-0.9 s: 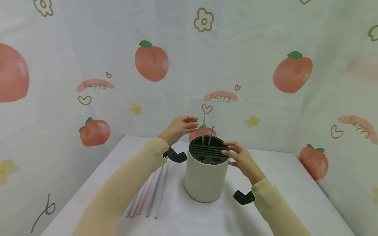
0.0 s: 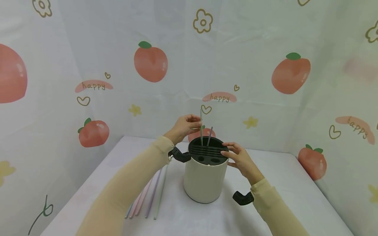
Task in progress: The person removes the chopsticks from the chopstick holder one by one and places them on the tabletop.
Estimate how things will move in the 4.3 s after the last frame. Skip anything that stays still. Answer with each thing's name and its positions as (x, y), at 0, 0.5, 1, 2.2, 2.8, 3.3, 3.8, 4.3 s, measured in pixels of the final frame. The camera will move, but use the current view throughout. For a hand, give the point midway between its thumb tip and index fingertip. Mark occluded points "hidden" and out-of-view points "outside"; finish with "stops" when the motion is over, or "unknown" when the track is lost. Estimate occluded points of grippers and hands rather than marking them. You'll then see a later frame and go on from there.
pale green chopstick: (201, 128) (161, 98) (127, 147) (127, 186) (128, 187) stops
left hand: (200, 121) (148, 80) (126, 126) (133, 172) (134, 173) (138, 161) (186, 130) (210, 134)

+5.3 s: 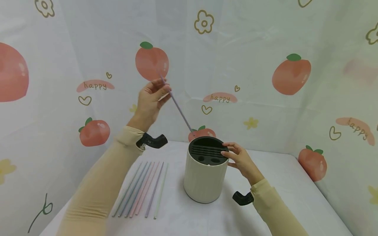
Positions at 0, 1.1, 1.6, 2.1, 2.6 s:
purple chopstick: (177, 106) (121, 182) (123, 186) stops
left hand: (165, 84) (128, 164) (131, 171) stops

